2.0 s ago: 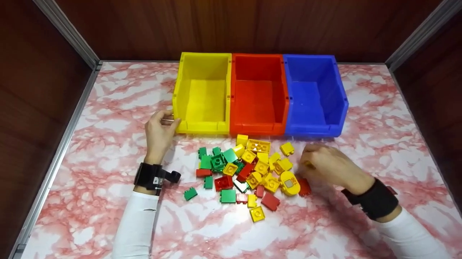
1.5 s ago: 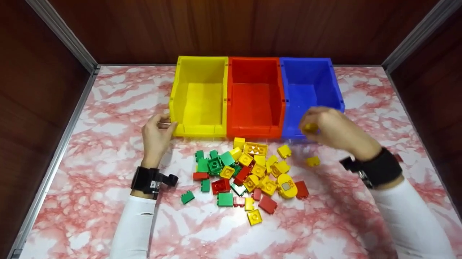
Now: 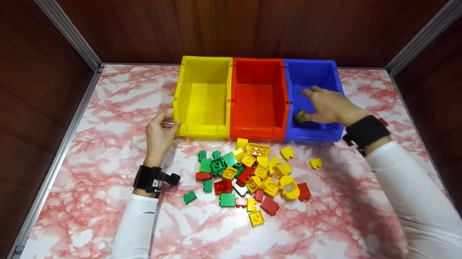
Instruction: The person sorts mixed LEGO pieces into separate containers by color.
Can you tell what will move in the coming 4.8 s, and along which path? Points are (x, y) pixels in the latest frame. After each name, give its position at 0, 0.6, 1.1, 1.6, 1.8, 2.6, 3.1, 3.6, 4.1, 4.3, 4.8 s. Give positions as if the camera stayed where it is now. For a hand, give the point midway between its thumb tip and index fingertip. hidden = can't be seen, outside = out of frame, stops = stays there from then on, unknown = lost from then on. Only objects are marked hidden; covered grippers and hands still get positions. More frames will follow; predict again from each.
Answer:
small yellow brick: (316, 163) (316, 163) (315, 164) (317, 164) (320, 158) (314, 100) (309, 103) (303, 106) (298, 109) stops
right hand: (303, 103) (313, 144) (311, 166) (313, 167) (314, 163) (309, 104) (300, 101) (299, 104) (304, 89) (308, 101) (306, 141)

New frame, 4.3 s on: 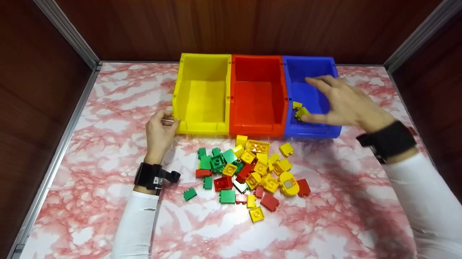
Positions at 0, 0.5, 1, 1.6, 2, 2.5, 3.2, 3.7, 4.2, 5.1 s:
yellow brick: (286, 150) (286, 150) (286, 150) (288, 153) (299, 141) (312, 108) (302, 115) (296, 121) stops
right hand: (307, 98) (305, 137) (287, 153) (288, 155) (299, 143) (311, 112) (302, 116) (303, 113) (308, 128) (300, 188)

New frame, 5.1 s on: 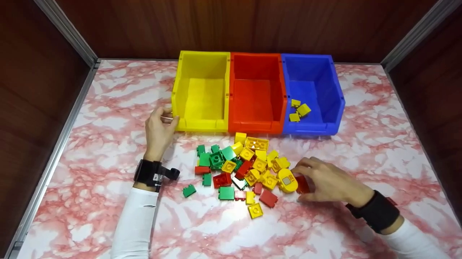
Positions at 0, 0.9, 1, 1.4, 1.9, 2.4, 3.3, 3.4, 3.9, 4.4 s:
red brick: (302, 184) (302, 154) (299, 146) (278, 116) (254, 90) (253, 97) (250, 111) stops
right hand: (298, 185) (301, 158) (297, 149) (276, 118) (257, 94) (252, 106) (249, 96) (255, 99) (281, 129) (288, 173)

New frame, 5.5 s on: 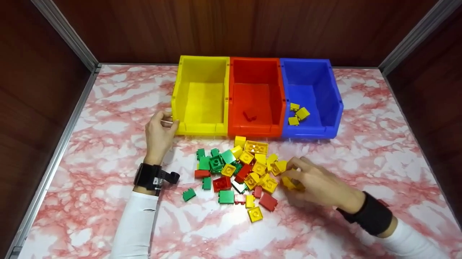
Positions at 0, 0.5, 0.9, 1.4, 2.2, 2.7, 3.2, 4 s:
rounded yellow window piece: (291, 183) (312, 135) (309, 108) (297, 105) (294, 109) stops
right hand: (288, 183) (308, 138) (306, 108) (298, 108) (300, 102) (303, 120) (287, 158) (279, 168)

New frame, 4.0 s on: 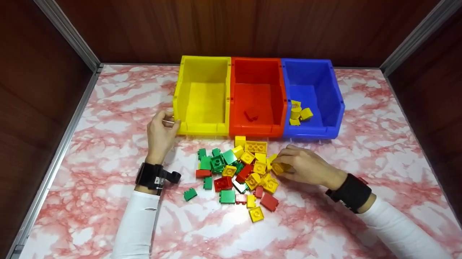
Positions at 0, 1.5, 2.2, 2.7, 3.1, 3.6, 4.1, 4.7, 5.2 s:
yellow brick: (278, 168) (306, 116) (307, 124) (307, 124) (307, 124) (307, 124) hidden hidden hidden
yellow brick: (284, 167) (284, 167) (284, 167) (284, 167) (283, 167) (289, 170) (309, 133) (305, 115) (304, 115)
right hand: (280, 168) (305, 118) (304, 121) (297, 156) (284, 172) (287, 171) (304, 136) (301, 116) (301, 115)

